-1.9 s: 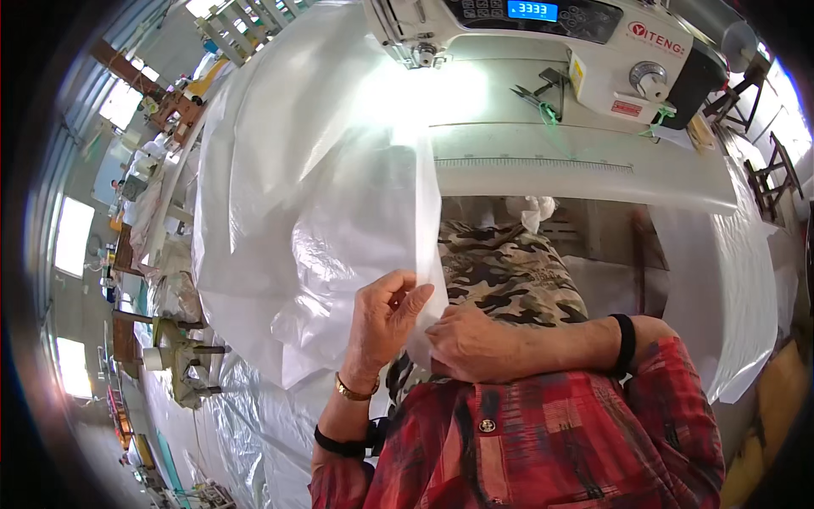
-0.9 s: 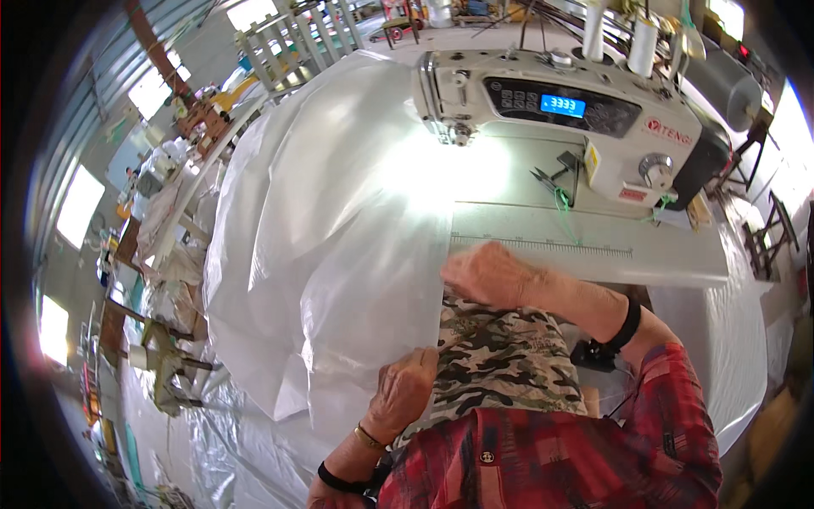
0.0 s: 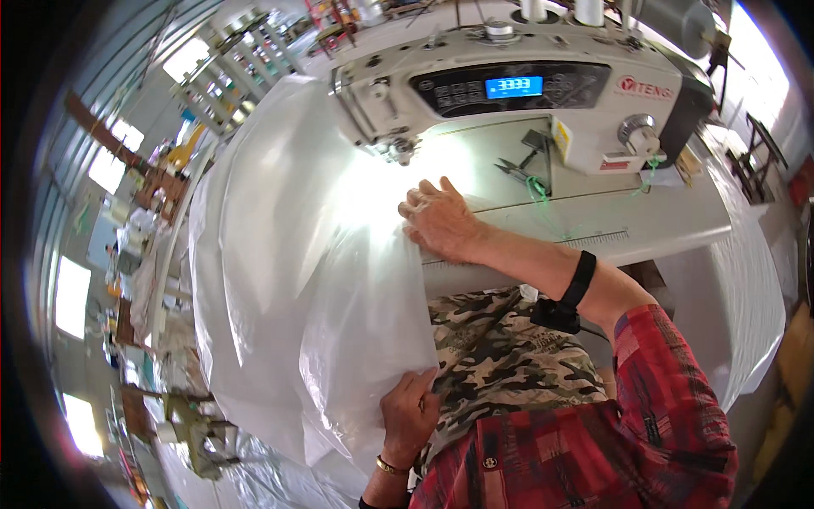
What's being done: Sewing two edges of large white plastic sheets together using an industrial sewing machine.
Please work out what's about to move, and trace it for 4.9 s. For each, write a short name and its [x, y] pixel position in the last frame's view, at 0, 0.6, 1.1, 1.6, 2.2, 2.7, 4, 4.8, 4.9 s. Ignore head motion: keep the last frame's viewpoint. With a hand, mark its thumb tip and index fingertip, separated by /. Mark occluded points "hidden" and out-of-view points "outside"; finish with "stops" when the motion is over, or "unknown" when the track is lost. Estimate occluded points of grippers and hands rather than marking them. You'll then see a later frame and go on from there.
large white plastic sheet: [305, 261] [298, 239] [301, 253] [295, 266] [297, 252] [296, 277] [298, 279] [309, 276] [318, 267]
left hand: [427, 392]/[434, 371] [406, 285]/[411, 280] [464, 298]/[446, 259] [407, 360]/[393, 342] [267, 354]/[257, 337] [411, 343]/[405, 335] [433, 327]/[428, 330] [459, 339]/[454, 335] [468, 341]/[463, 335]
right hand: [413, 231]/[411, 213] [408, 243]/[416, 220] [411, 210]/[418, 200] [440, 298]/[438, 281] [450, 338]/[441, 328] [450, 342]/[458, 340] [469, 326]/[473, 298] [455, 321]/[446, 333] [451, 319]/[450, 341]

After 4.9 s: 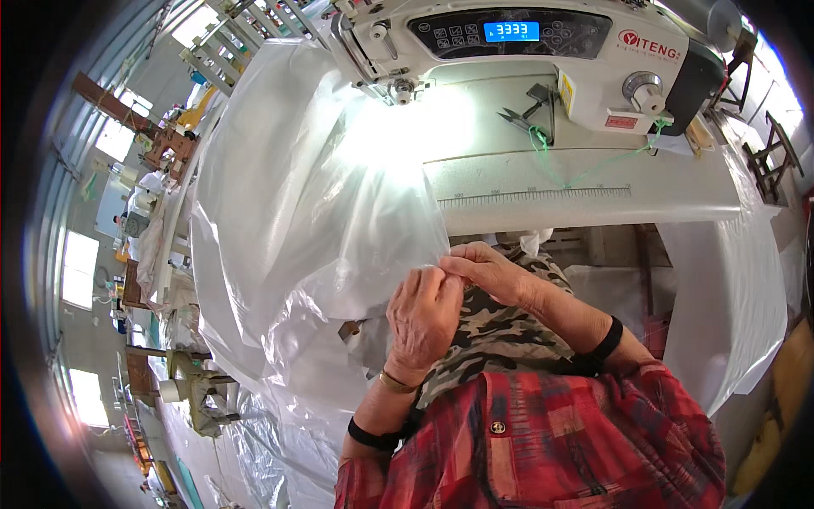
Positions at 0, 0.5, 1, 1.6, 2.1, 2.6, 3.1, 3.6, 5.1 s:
large white plastic sheet: [312, 204] [310, 206] [308, 212] [304, 214] [296, 209] [294, 199] [268, 192] stops
left hand: [458, 284]/[453, 277] [437, 280]/[459, 258] [424, 263]/[421, 247] [475, 328]/[477, 300] [423, 289]/[433, 279] [408, 260]/[413, 258] [402, 181]/[406, 178] [406, 158]/[403, 158] [407, 151]/[396, 152]
right hand: [442, 260]/[440, 284] [447, 279]/[461, 289] [448, 297]/[460, 294] [432, 256]/[444, 273] [433, 238]/[454, 238] [408, 182]/[422, 161] [424, 179]/[424, 166] [417, 152]/[416, 149] [424, 149]/[428, 141]

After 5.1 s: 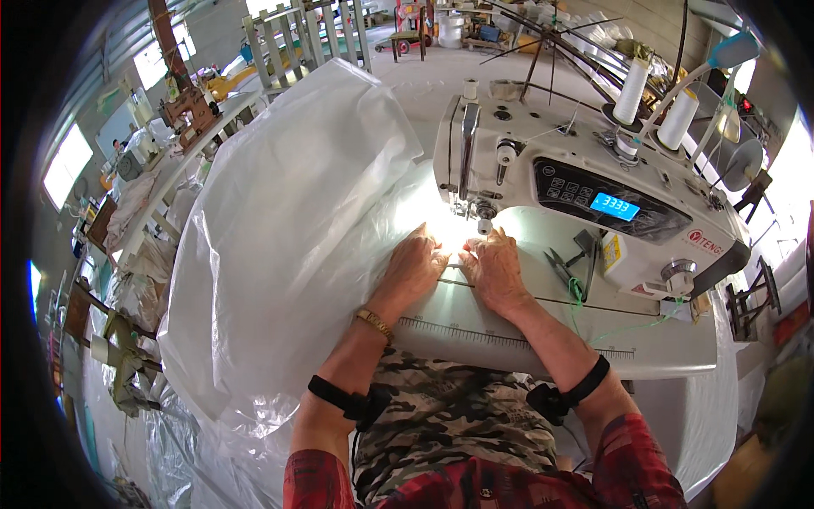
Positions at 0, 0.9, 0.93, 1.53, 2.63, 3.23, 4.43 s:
large white plastic sheet: [286, 235] [281, 242] [282, 240] [283, 241] [268, 249] [307, 239] [250, 330]
left hand: [444, 254]/[432, 249] [435, 266]/[437, 259] [436, 267]/[437, 260] [431, 264]/[431, 266] [429, 263]/[433, 261] [316, 256]/[285, 227] [317, 277]/[316, 267]
right hand: [460, 257]/[465, 248] [465, 267]/[469, 265] [465, 266]/[469, 265] [475, 266]/[470, 257] [472, 260]/[470, 246] [470, 272]/[473, 254] [391, 370]/[383, 370]

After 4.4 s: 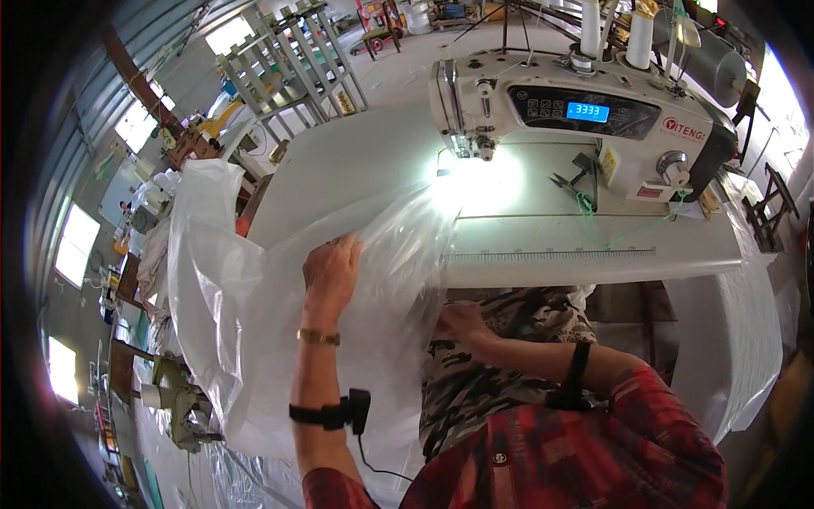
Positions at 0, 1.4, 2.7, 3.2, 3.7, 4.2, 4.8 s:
large white plastic sheet: [299, 312] [343, 303] [354, 326] [372, 314] [372, 317] [370, 305] [371, 300]
left hand: [352, 247]/[349, 241] [321, 267]/[310, 245] unknown
right hand: [436, 321]/[429, 324] [461, 346]/[454, 344] [491, 358]/[487, 365] [494, 358]/[491, 368] [493, 359]/[490, 370] [492, 362]/[489, 372] [506, 338]/[501, 333]

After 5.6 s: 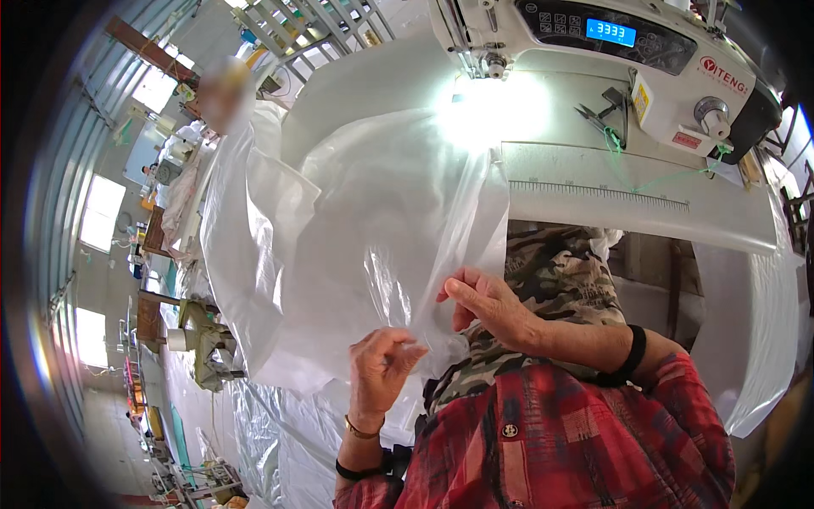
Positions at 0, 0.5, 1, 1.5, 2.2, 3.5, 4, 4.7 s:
large white plastic sheet: [356, 242] [364, 249] [364, 246] [369, 246] [366, 250] [355, 223] [350, 193] [346, 205]
left hand: [421, 341]/[408, 340] [470, 321]/[453, 295] [472, 293]/[471, 294] [453, 288]/[451, 292] [473, 303]/[473, 302] [478, 302]/[483, 283] [473, 208]/[474, 201] [440, 252]/[416, 206]
right hand: [442, 289]/[439, 298] [451, 330]/[453, 331] [498, 278]/[508, 254] [497, 251]/[511, 234] [468, 362]/[478, 352] [483, 155]/[499, 142] [484, 161]/[491, 140] [502, 152]/[496, 129]

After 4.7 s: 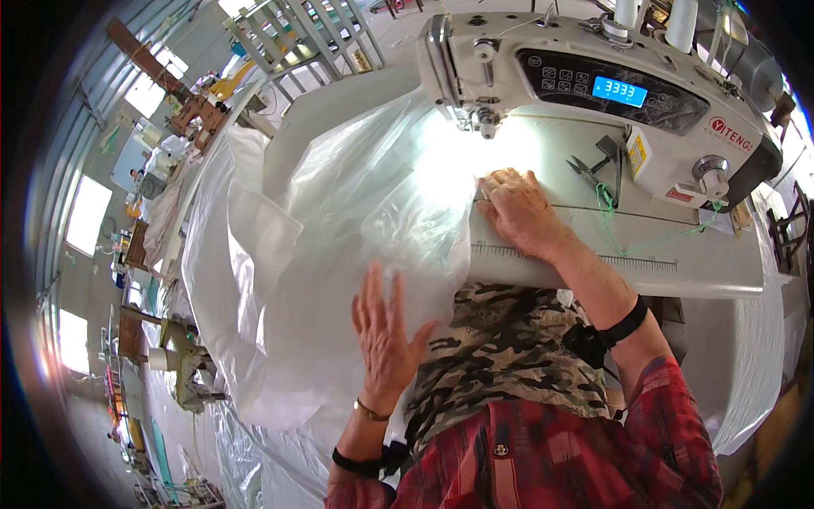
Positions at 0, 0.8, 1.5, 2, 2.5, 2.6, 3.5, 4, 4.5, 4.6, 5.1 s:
large white plastic sheet: [324, 261] [317, 281] [323, 292] [331, 302] [324, 304] [324, 305] [318, 276] [322, 289] [324, 273] [331, 270] [337, 245]
left hand: [421, 313]/[396, 271] [314, 400]/[313, 401] [298, 455]/[288, 446] [428, 364]/[417, 339] [447, 364]/[448, 363] [447, 364]/[448, 359] [392, 344]/[395, 342] [431, 380]/[437, 366] [422, 376]/[427, 344] [427, 375]/[436, 346] [446, 322]/[458, 304]
right hand: [487, 207]/[481, 180] [451, 317]/[447, 310] [453, 370]/[449, 363] [490, 399]/[493, 391] [466, 415]/[466, 405] [461, 413]/[458, 404] [389, 321]/[381, 313] [472, 322]/[470, 307] [453, 236]/[454, 216] [453, 228]/[456, 207] [465, 208]/[480, 197]

